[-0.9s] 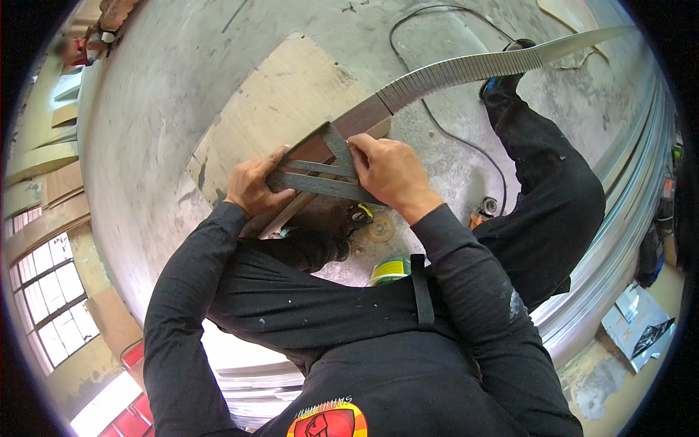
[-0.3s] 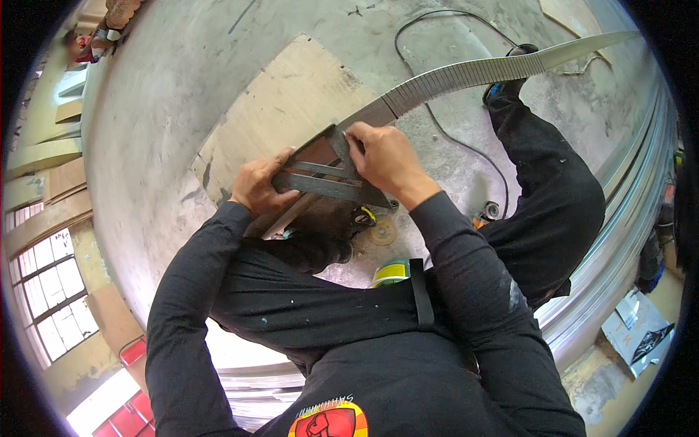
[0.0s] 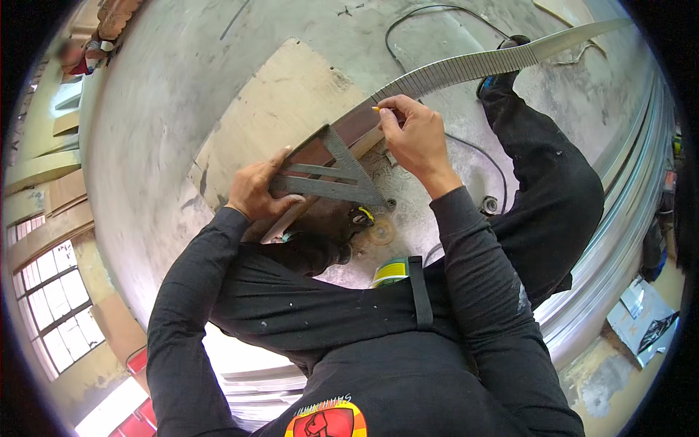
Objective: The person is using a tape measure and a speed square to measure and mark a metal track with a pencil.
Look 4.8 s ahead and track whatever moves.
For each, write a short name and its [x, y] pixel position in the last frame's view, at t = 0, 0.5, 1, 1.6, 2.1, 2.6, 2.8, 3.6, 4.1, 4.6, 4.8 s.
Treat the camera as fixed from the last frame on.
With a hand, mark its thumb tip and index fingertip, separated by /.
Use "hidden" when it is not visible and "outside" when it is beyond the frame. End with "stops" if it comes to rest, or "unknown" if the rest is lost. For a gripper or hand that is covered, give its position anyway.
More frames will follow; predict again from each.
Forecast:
short yellow pencil: [377, 109] [371, 115] [362, 125] [353, 140] [340, 129] [350, 146] [369, 87] [365, 104] [362, 123] [359, 127] [358, 133]
left hand: [294, 195]/[287, 146] [292, 189]/[279, 158] [292, 190]/[280, 157] stops
right hand: [381, 112]/[378, 111] [378, 116]/[375, 114] [370, 126]/[367, 122] [359, 142]/[359, 136] [348, 141]/[351, 136] [355, 139]/[357, 138] [372, 98]/[370, 94] [370, 106]/[371, 102] [366, 124]/[368, 121] [364, 129]/[366, 126] [364, 133]/[365, 130]

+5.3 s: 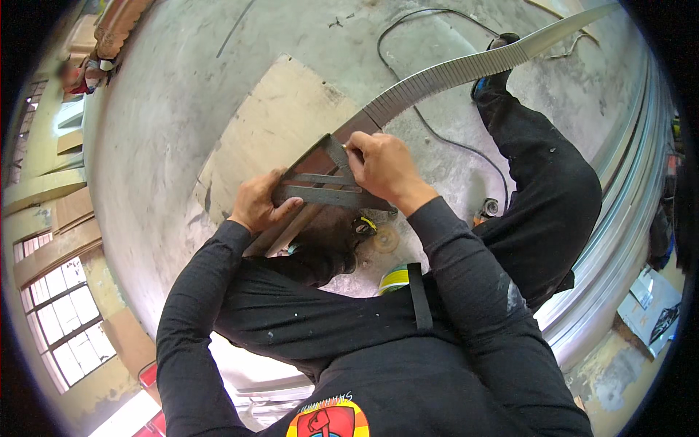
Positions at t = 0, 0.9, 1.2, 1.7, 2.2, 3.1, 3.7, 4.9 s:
short yellow pencil: [345, 146] [397, 84] [393, 87] [383, 91] [343, 132] [362, 121] [376, 113] [365, 118]
left hand: [300, 199]/[287, 169] [303, 196]/[291, 168] [300, 199]/[288, 171] [301, 197]/[288, 167] [303, 197]/[290, 167] [303, 198]/[290, 167] [292, 184]/[289, 168] [287, 183]/[285, 167]
right hand: [348, 148]/[351, 144] [402, 86]/[399, 86] [399, 89]/[398, 88] [390, 93]/[390, 91] [347, 136]/[351, 132] [382, 140]/[384, 140] [382, 113]/[383, 115] [370, 119]/[369, 116]

